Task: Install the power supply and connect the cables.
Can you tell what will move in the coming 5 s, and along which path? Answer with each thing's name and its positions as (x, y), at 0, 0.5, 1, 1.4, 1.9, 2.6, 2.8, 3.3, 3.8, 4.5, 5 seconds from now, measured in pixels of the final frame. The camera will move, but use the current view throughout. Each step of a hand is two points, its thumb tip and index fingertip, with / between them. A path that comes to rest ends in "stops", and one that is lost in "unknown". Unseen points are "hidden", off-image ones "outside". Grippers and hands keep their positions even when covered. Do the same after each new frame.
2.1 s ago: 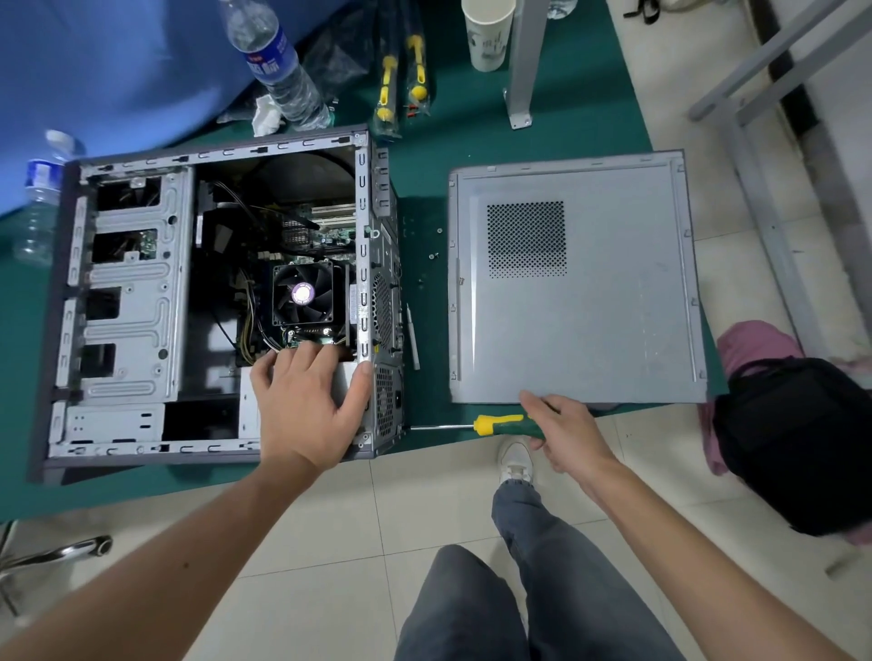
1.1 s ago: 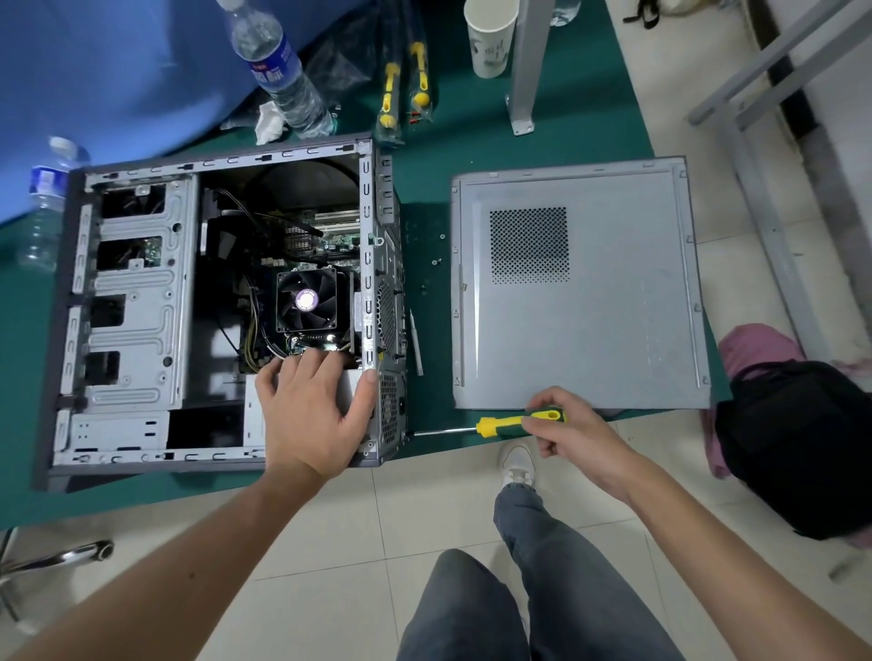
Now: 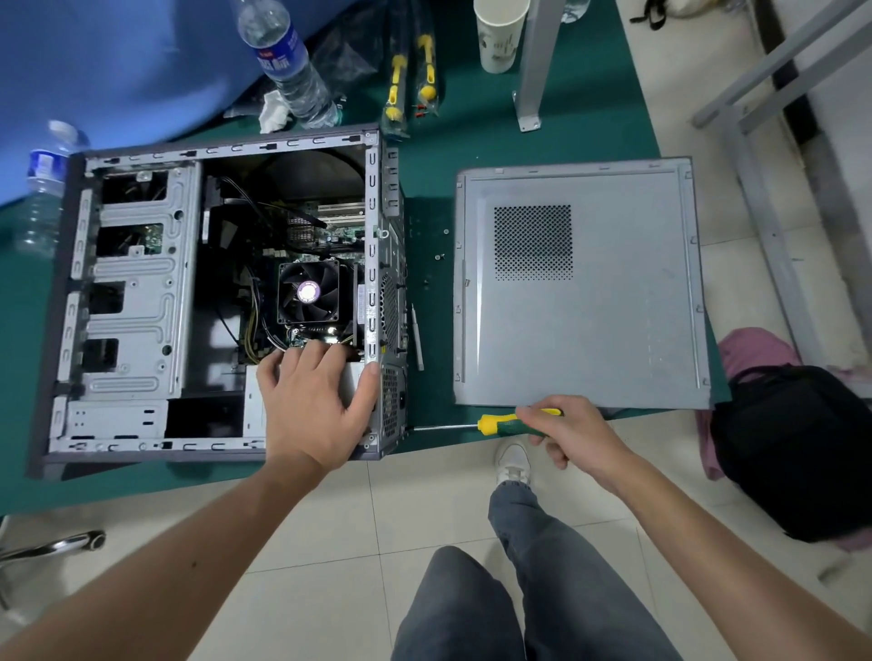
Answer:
yellow and green screwdriver: (489, 424) (489, 430) (491, 422) (488, 422) (507, 296) (434, 255) (432, 259) (462, 318) (458, 380) (523, 401) (522, 424)
small metal screw: hidden hidden hidden hidden hidden hidden hidden hidden (415, 404) (348, 393) (321, 404)
left hand: (366, 361)/(344, 381) (366, 361)/(343, 382) (366, 360)/(344, 381) (364, 362)/(343, 383) (365, 363)/(343, 384) (365, 365)/(342, 383) (364, 364)/(343, 382) (365, 360)/(351, 373) (415, 419)/(423, 392) (349, 406)/(347, 392) (319, 423)/(324, 397)
right hand: (518, 412)/(523, 420) (520, 413)/(525, 438) (514, 427)/(515, 411) (515, 419)/(513, 415) (482, 332)/(488, 320) (426, 280)/(439, 283) (423, 284)/(437, 289) (426, 356)/(427, 358) (415, 405)/(419, 422) (501, 407)/(556, 445) (500, 430)/(552, 457)

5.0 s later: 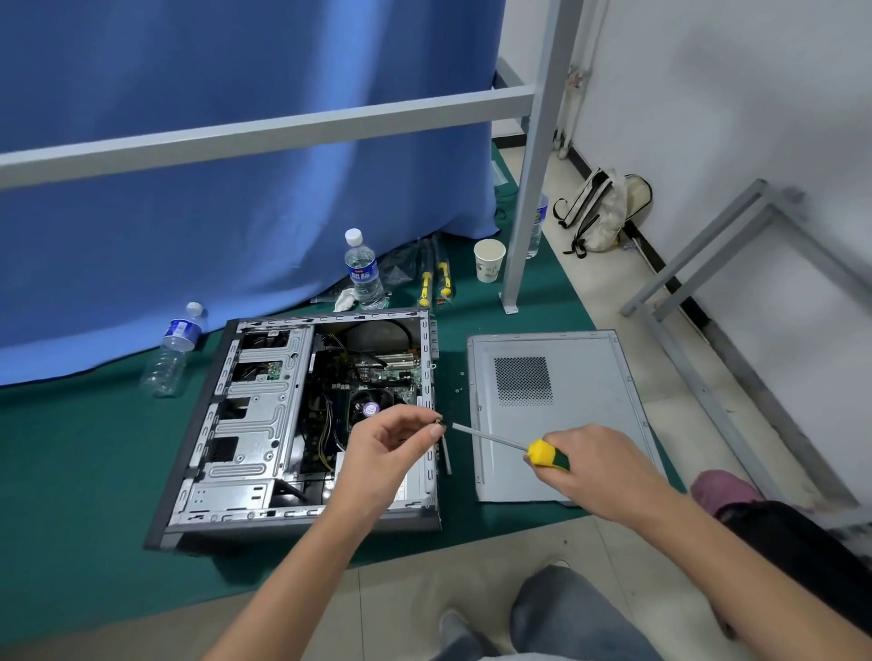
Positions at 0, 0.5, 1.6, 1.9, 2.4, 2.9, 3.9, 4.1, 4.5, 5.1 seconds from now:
yellow and green screwdriver: (540, 451) (551, 461) (536, 483) (531, 499) (522, 507) (521, 504) (520, 493) (519, 496) stops
small metal screw: (441, 423) (451, 448) hidden hidden (451, 502) (451, 501) hidden hidden hidden hidden
left hand: (440, 433)/(440, 422) (443, 456)/(449, 451) (451, 482)/(452, 486) (448, 491)/(450, 493) (446, 491)/(446, 496) (448, 473)/(450, 483) (409, 455)/(393, 455) (408, 455)/(393, 455) (394, 444)/(394, 460) (392, 442)/(391, 459)
right hand: (527, 455)/(559, 472) (556, 467)/(577, 468) (566, 463)/(566, 470) (563, 484)/(562, 488) (553, 498)/(552, 501) (550, 500)/(551, 498) (547, 478)/(551, 481) (543, 470)/(549, 487) (545, 485)/(550, 489) (546, 478)/(552, 498)

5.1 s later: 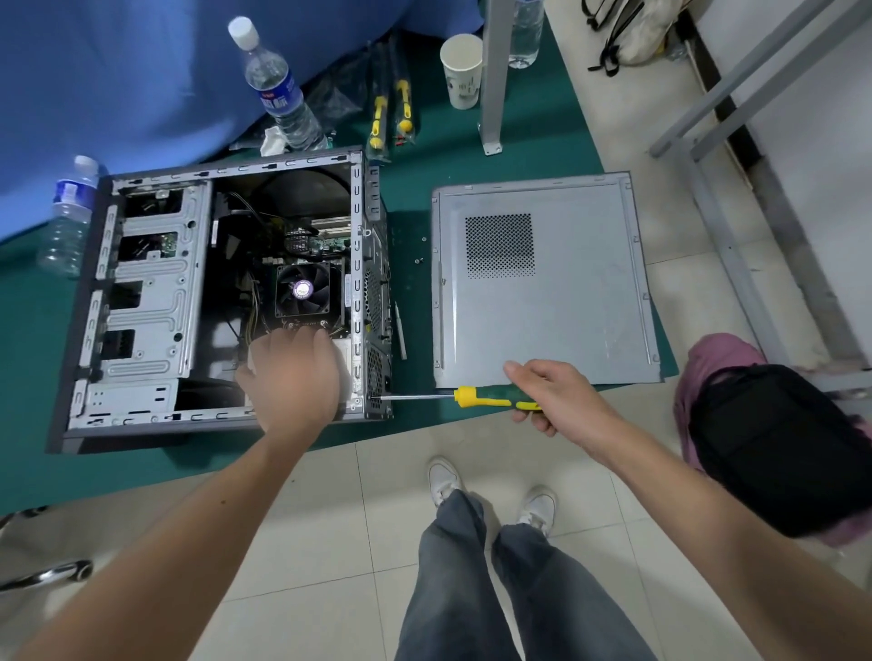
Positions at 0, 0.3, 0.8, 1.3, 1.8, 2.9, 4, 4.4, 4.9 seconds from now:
right hand: (501, 373)/(507, 394) (504, 374)/(509, 389) (504, 376)/(508, 380) (507, 376)/(511, 375) (502, 362)/(509, 382) (502, 364)/(506, 392) (501, 370)/(505, 387) (499, 373)/(504, 387) (496, 387)/(498, 393)

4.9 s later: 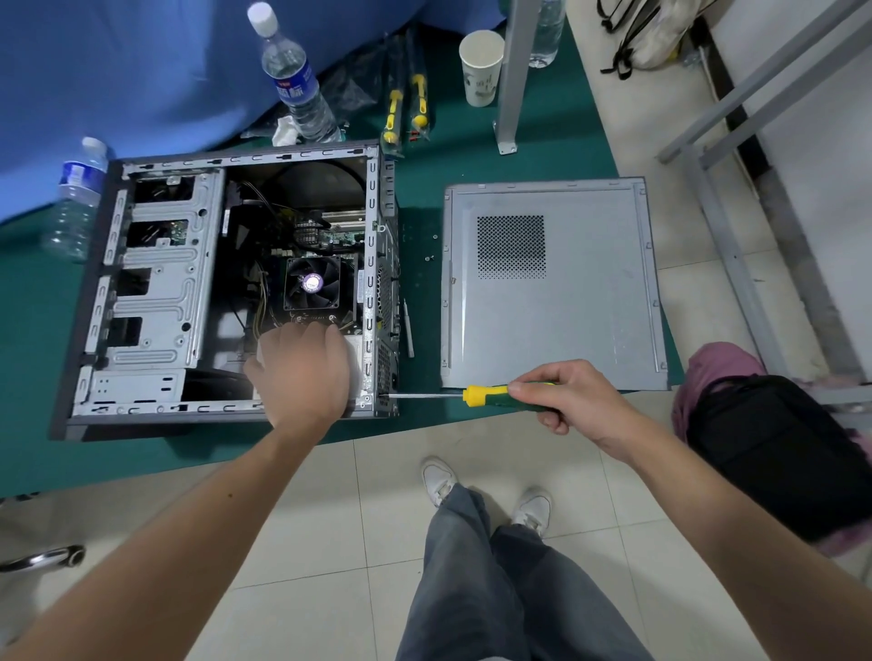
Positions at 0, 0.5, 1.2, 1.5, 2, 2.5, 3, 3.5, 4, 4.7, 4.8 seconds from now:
yellow and green screwdriver: (476, 395) (495, 396) (461, 255) (437, 231) (429, 236) (467, 279) (476, 335) (468, 339) (490, 351) (482, 353) (475, 349)
small metal screw: hidden hidden hidden hidden hidden hidden hidden (406, 353) (354, 326) (360, 342) (359, 342)
left hand: (327, 329)/(330, 349) (327, 329)/(331, 352) (353, 306)/(333, 337) (351, 311)/(339, 337) (349, 309)/(337, 336) (345, 302)/(333, 327) (410, 351)/(412, 337) (401, 360)/(405, 353) (353, 337)/(347, 326) (351, 340)/(355, 332) (353, 338)/(358, 330)
right hand: (507, 390)/(508, 395) (532, 387)/(532, 400) (448, 279)/(449, 282) (428, 256)/(432, 257) (431, 258)/(432, 259) (436, 303)/(442, 307) (433, 346)/(435, 362) (419, 347)/(449, 386) (479, 351)/(516, 374) (488, 358)/(499, 352) (492, 364)/(488, 347)

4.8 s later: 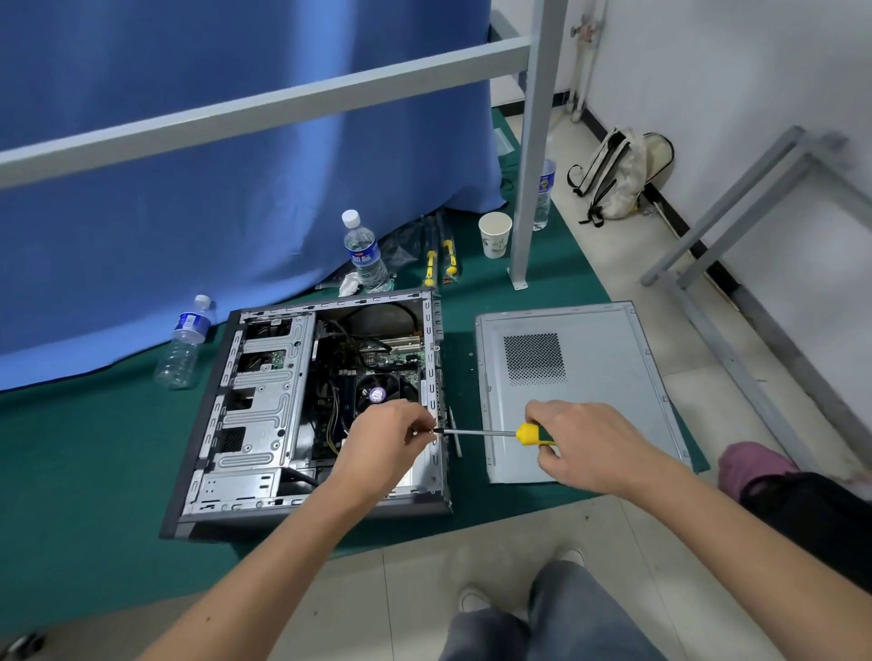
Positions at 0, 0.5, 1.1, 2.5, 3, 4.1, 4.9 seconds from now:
yellow and green screwdriver: (527, 433) (555, 448) (545, 460) (516, 453) (515, 455) (511, 442) (511, 440)
small metal screw: (437, 431) (471, 442) (479, 458) hidden hidden hidden hidden
left hand: (433, 428)/(435, 422) (464, 434)/(465, 436) (467, 447)/(475, 449) (449, 446)/(453, 443) (456, 420)/(461, 425) (436, 417)/(417, 421) (434, 416)/(419, 428)
right hand: (542, 444)/(537, 431) (567, 461)/(556, 442) (553, 468)/(545, 456) (530, 460)/(525, 448) (530, 463)/(521, 449) (534, 429)/(538, 426) (530, 420)/(539, 425)

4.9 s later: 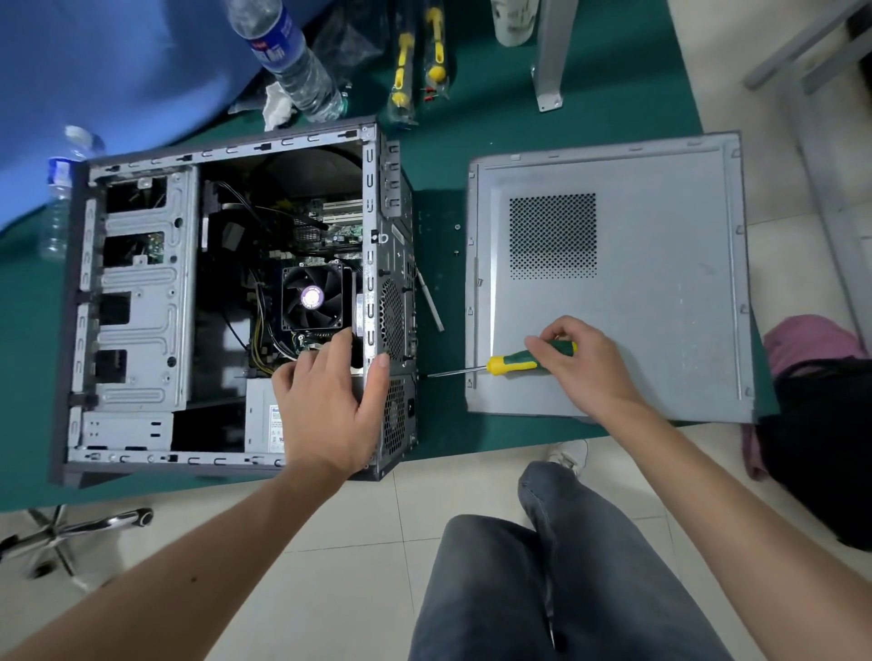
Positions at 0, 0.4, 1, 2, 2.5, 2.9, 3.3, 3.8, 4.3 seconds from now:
right hand: (529, 340)/(540, 346) (531, 356)/(541, 373) (533, 365)/(537, 370) (534, 349)/(541, 367) (530, 355)/(535, 363) (531, 363)/(534, 363) (530, 358)/(535, 360) (533, 367)/(538, 362) (533, 368)/(538, 359)

